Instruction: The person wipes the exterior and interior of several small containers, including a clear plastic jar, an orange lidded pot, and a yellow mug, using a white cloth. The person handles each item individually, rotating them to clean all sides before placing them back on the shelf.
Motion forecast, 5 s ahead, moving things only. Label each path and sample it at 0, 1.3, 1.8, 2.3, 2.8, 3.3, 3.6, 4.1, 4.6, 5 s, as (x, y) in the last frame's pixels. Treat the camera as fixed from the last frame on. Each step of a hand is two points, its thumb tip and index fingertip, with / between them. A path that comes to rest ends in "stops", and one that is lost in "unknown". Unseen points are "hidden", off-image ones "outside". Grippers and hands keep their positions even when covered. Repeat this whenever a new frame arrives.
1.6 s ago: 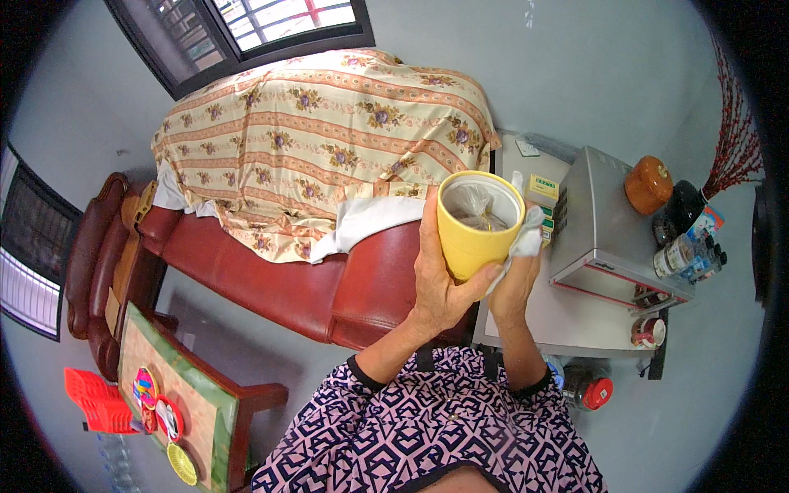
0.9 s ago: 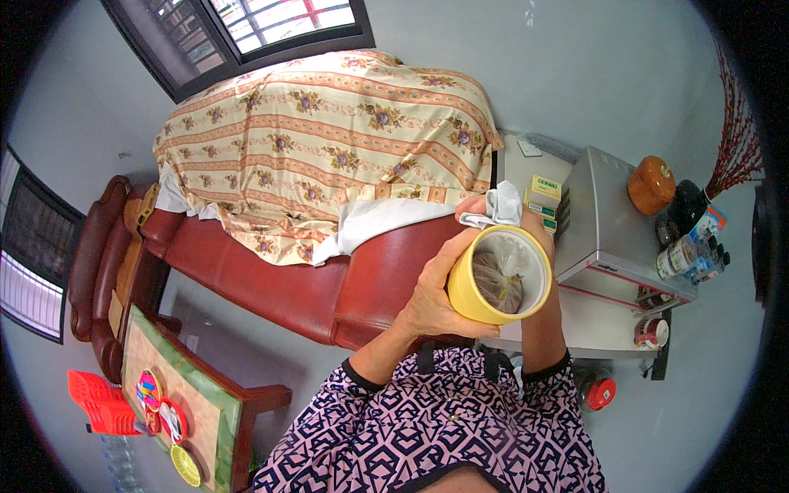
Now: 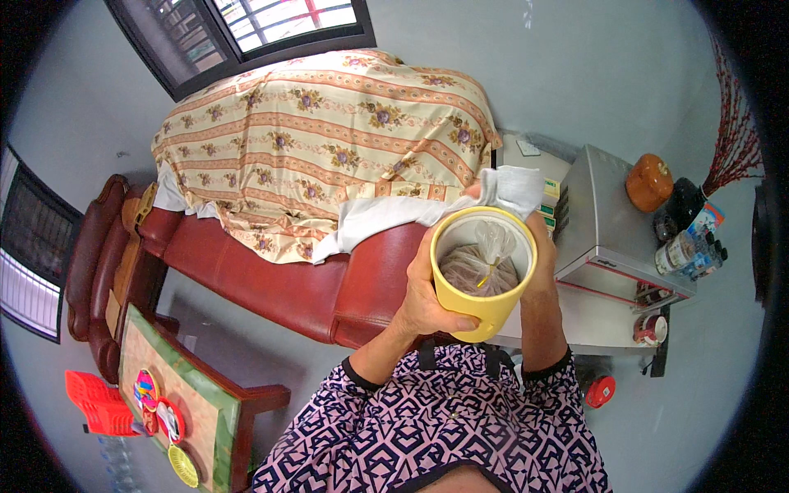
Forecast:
yellow cylindrical mug: (483, 271) (470, 260) (492, 322) (479, 292) (456, 265) (502, 252) (525, 234) (588, 228) (611, 156) (620, 151)
white cloth: (510, 190) (489, 276) (465, 281) (483, 242) (492, 314) (485, 330) (558, 307) (590, 274) (603, 234) (603, 238)
left hand: (475, 315)/(450, 219) (488, 302)/(454, 225) (493, 347)/(481, 280) (483, 338)/(462, 254) (467, 301)/(442, 248) (510, 290)/(488, 242) (533, 270)/(513, 226) (589, 256)/(576, 220) (617, 179)/(595, 143) (627, 177)/(606, 140)
right hand: (503, 214)/(483, 193) (493, 301)/(497, 275) (472, 278)/(463, 270) (504, 251)/(483, 239) (478, 304)/(479, 269) (492, 298)/(479, 292) (567, 288)/(556, 285) (594, 257)/(580, 252) (606, 243)/(610, 233) (605, 246)/(610, 236)

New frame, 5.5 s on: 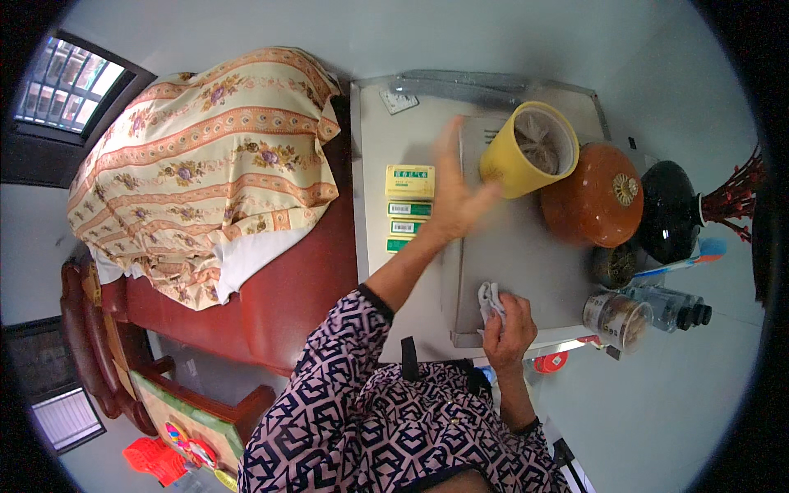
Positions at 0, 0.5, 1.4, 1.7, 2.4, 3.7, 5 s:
white cloth: (491, 303) (490, 304) (467, 320) (305, 379) (249, 424) (272, 380) (287, 434)
yellow and green medicine box: (399, 245) (399, 245) (375, 305) (334, 342) (275, 385) (289, 418) (287, 433)
left hand: (497, 183)/(453, 124) (402, 258)/(395, 234) (348, 301)/(384, 287) (301, 341)/(335, 333) (247, 380)/(278, 372) (306, 433)/(295, 393) (292, 445)/(295, 403)
right hand: (493, 313)/(503, 296) (496, 315)/(504, 296) (477, 318)/(479, 299) (324, 388)/(304, 379) (271, 431)/(250, 425) (284, 387)/(277, 376) (301, 442)/(288, 442)

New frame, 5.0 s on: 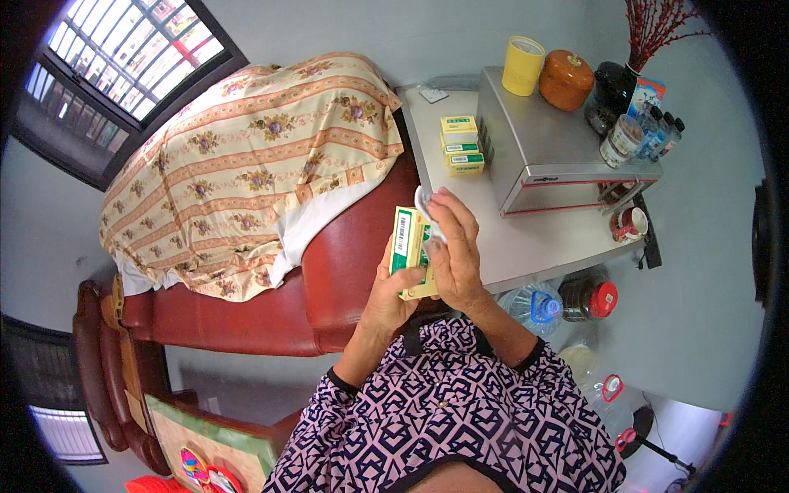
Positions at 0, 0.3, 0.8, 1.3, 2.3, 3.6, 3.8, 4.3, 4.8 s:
white cloth: (427, 210) (387, 267) (431, 230) (403, 254) (418, 221) (422, 252) (416, 235) (423, 279) (426, 240)
yellow and green medicine box: (413, 251) (411, 236) (402, 233) (412, 233) (425, 261) (432, 255) (434, 264) (428, 254) (422, 251)
left hand: (418, 271)/(417, 225) (372, 241)/(409, 229) (375, 233)/(403, 213) (391, 238)/(404, 225) (396, 238)/(429, 237) (405, 240)/(415, 227) (397, 242)/(421, 234) (384, 242)/(416, 230) (403, 237)/(405, 225)
right hand: (434, 243)/(431, 210) (413, 283)/(397, 263) (437, 231)/(433, 209) (416, 268)/(401, 248) (430, 238)/(414, 215) (435, 265)/(422, 247) (424, 243)/(414, 224) (438, 301)/(420, 286) (437, 256)/(426, 237)

